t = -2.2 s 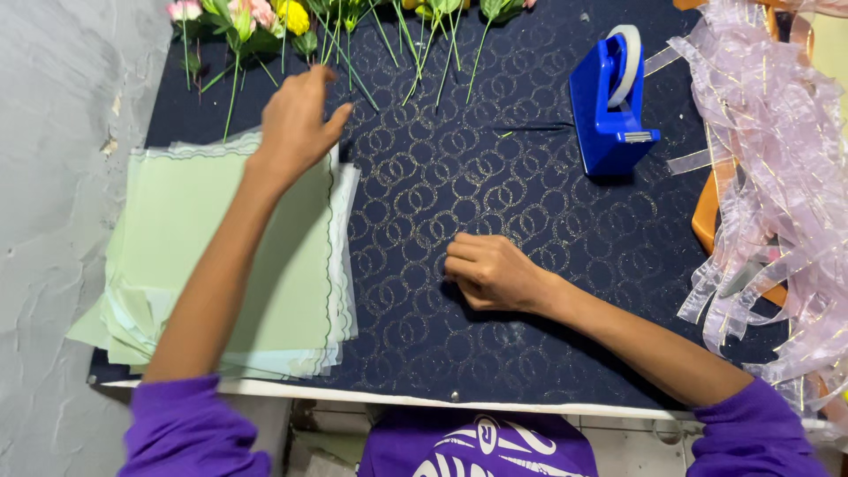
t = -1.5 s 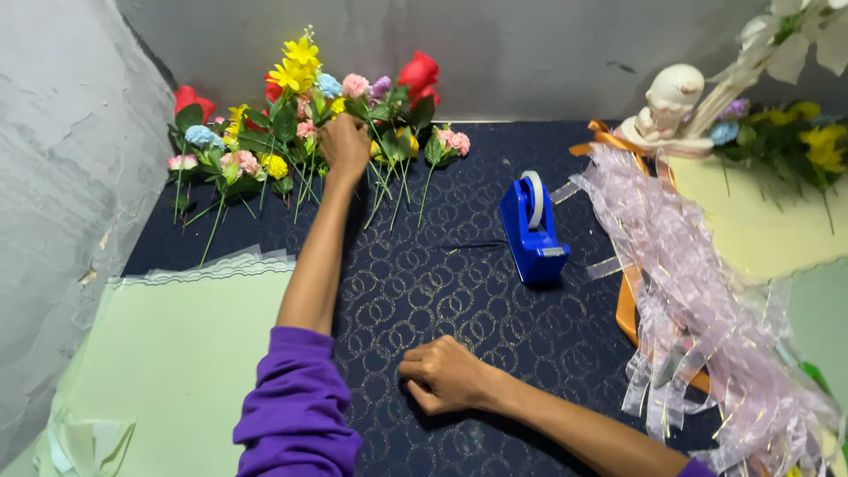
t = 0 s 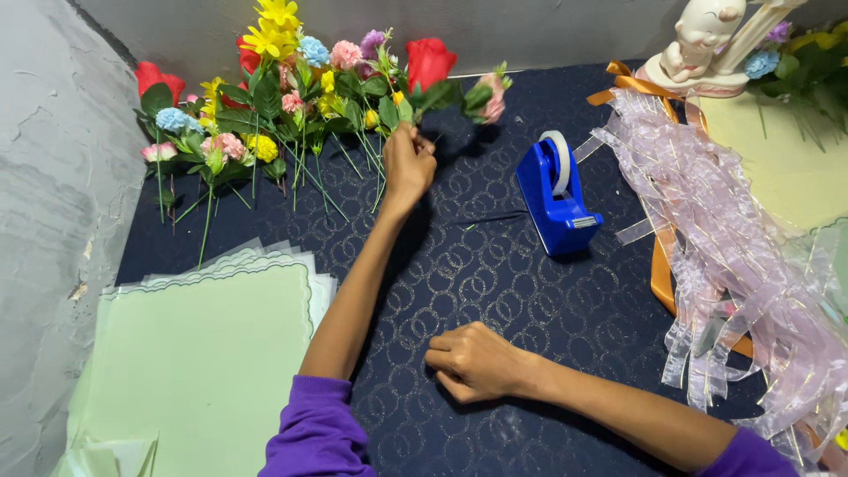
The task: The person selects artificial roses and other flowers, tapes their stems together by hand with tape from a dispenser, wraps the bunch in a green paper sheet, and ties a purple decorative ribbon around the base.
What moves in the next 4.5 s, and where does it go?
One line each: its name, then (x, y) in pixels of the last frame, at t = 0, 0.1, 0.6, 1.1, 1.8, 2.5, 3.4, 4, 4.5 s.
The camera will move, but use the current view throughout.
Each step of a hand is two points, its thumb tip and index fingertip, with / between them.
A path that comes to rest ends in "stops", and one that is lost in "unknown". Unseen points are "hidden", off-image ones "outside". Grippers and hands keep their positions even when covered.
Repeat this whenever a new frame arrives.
bunch of red rose with pink and blue flowers: (432, 98) (422, 81) (443, 38) (466, 28) (464, 50) (457, 68) (449, 49) (433, 57) (486, 10)
left hand: (419, 156)/(418, 146) (432, 138)/(417, 132) (459, 119)/(419, 123) (419, 70)/(455, 71) (419, 82)/(452, 79) (446, 115)/(469, 123) (422, 110)/(412, 88) (301, 150)/(298, 140) (375, 105)/(367, 81)
right hand: (443, 368)/(450, 371) (446, 367)/(450, 371) (488, 105)/(486, 77) (506, 54)/(510, 43) (458, 86)/(461, 74) (449, 116)/(441, 122) (467, 114)/(467, 109) (466, 118)/(460, 108) (478, 96)/(480, 94)

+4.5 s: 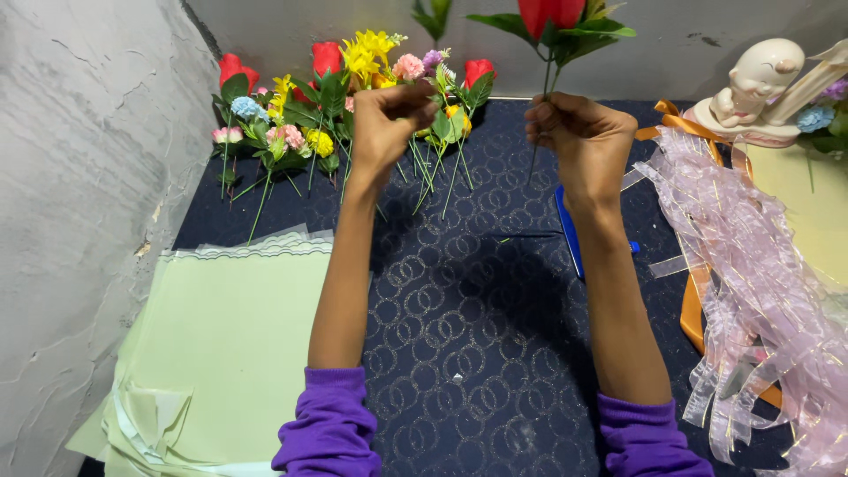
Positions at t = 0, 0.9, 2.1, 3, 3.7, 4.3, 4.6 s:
bunch of red rose with pink and blue flowers: (553, 37) (566, 45) (558, 66) (612, 107) (592, 77) (633, 90) (571, 228)
left hand: (440, 110)/(436, 88) (545, 147)/(555, 139) (559, 147)/(562, 141) (569, 180)/(574, 181) (556, 164)/(564, 167) (600, 180)/(604, 182) (547, 306)/(548, 311)
right hand: (538, 112)/(541, 109) (552, 106)/(557, 101) (542, 119)/(550, 118) (614, 235)/(623, 243) (612, 229)/(609, 227) (628, 263)/(623, 254) (626, 275)/(625, 267)

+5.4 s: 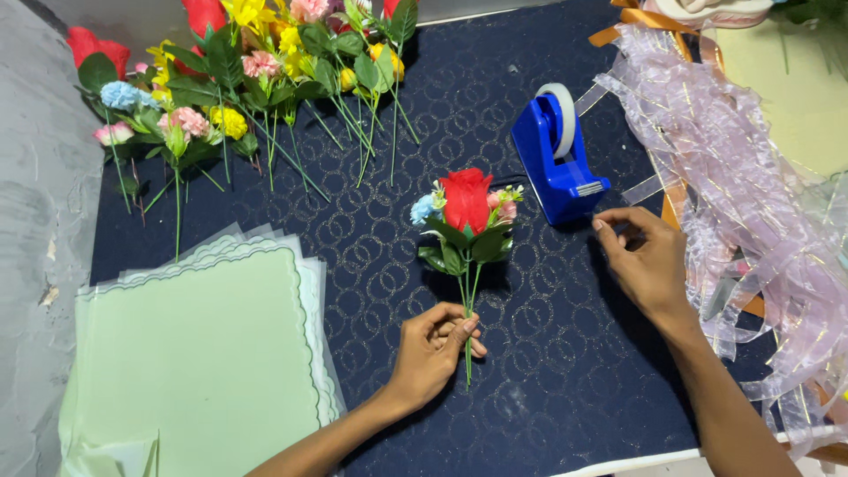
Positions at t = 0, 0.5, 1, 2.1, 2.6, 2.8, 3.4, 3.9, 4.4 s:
bunch of red rose with pink and blue flowers: (468, 241) (506, 258) (523, 260) (529, 261) (527, 262) (532, 265) (543, 277) (545, 284) (515, 282)
left hand: (477, 325)/(478, 325) (493, 339)/(494, 340) (493, 349)/(498, 340) (481, 336)/(493, 307) (475, 335)/(488, 315) (474, 334)/(487, 314) (480, 344)/(494, 324) (482, 343)/(493, 336) (489, 364)/(510, 371)
right hand: (600, 222)/(596, 222) (495, 320)/(496, 324) (496, 318)/(506, 330) (493, 313)/(493, 315) (489, 314)/(489, 308) (497, 314)/(491, 302) (502, 322)/(495, 317) (500, 324)/(491, 316) (500, 339)/(494, 336)

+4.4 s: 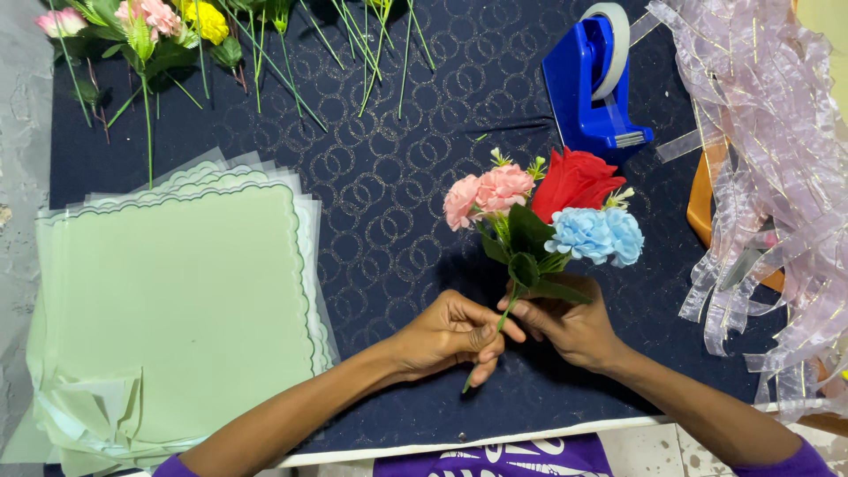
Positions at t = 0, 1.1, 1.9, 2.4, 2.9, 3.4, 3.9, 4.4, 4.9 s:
bunch of red rose with pink and blue flowers: (535, 242) (538, 263) (557, 256) (572, 271) (594, 227) (601, 238) (745, 216) (741, 180) (461, 200)
green wrapping paper sheet: (175, 302) (175, 302) (175, 302) (175, 302) (175, 302) (193, 296) (357, 287) (475, 280) (487, 317)
left hand: (501, 330)/(523, 338) (504, 330)/(510, 341) (512, 333)/(523, 333) (495, 343)/(517, 340) (287, 266)/(251, 218) (242, 223)/(244, 206) (377, 187)/(350, 189) (490, 281)/(492, 224) (481, 316)/(452, 249)
right hand: (512, 302)/(506, 298) (517, 312)/(512, 305) (518, 312)/(517, 307) (516, 312)/(514, 305) (536, 267)/(529, 275) (537, 280)/(529, 283) (638, 262)/(626, 275) (647, 234)/(635, 252) (471, 256)/(474, 247)

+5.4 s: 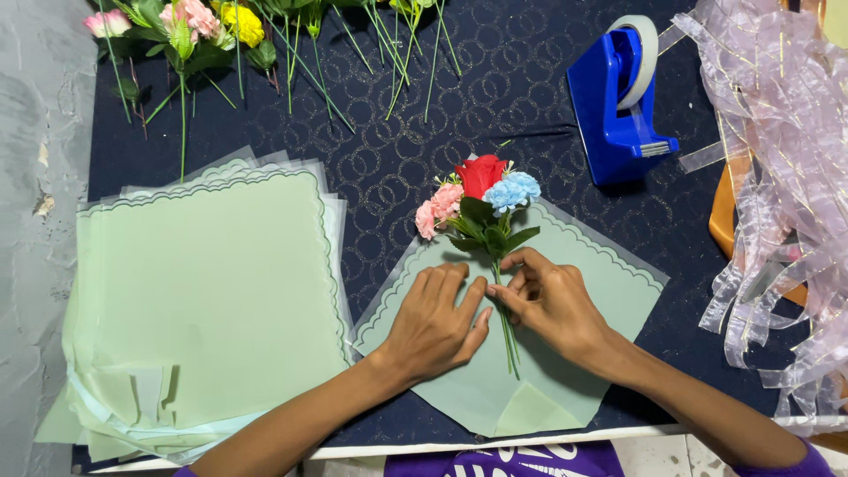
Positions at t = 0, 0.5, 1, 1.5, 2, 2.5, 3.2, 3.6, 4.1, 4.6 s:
left hand: (490, 312)/(485, 276) (501, 333)/(509, 311) (494, 323)/(504, 319) (497, 322)/(513, 319) (503, 332)/(512, 325) (506, 337)/(517, 328) (513, 334)/(521, 326) (514, 332)/(524, 323) (498, 316)/(525, 297) (477, 332)/(512, 328)
right hand: (496, 291)/(499, 270) (503, 282)/(505, 286) (525, 313)/(526, 322) (527, 336)/(522, 347) (660, 129)/(656, 141) (657, 131)/(657, 134) (657, 198)/(656, 194) (660, 192)/(661, 193) (549, 323)/(545, 323) (523, 326)/(536, 332)

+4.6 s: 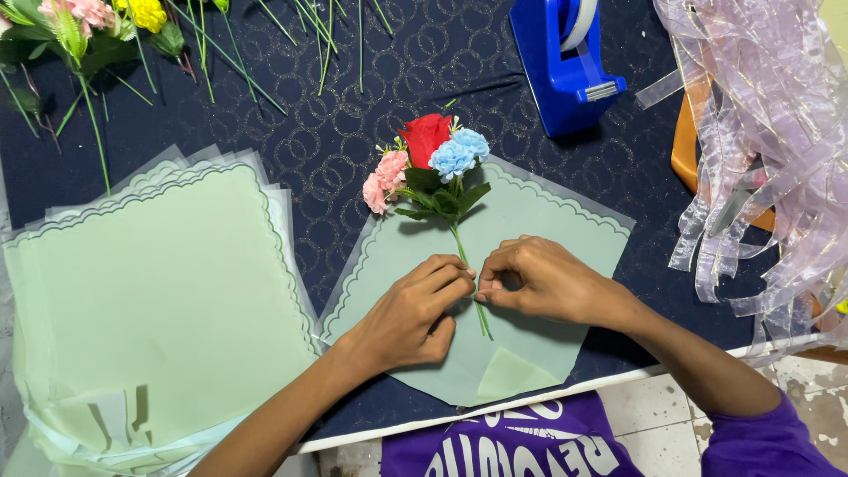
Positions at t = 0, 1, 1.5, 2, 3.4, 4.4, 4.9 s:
left hand: (438, 307)/(473, 298) (450, 300)/(469, 305) (451, 309)/(469, 310) (449, 310)/(468, 311) outside outside (436, 46)/(482, 20)
right hand: (487, 294)/(501, 298) (504, 285)/(521, 274) outside outside outside (568, 36)/(586, 38) outside

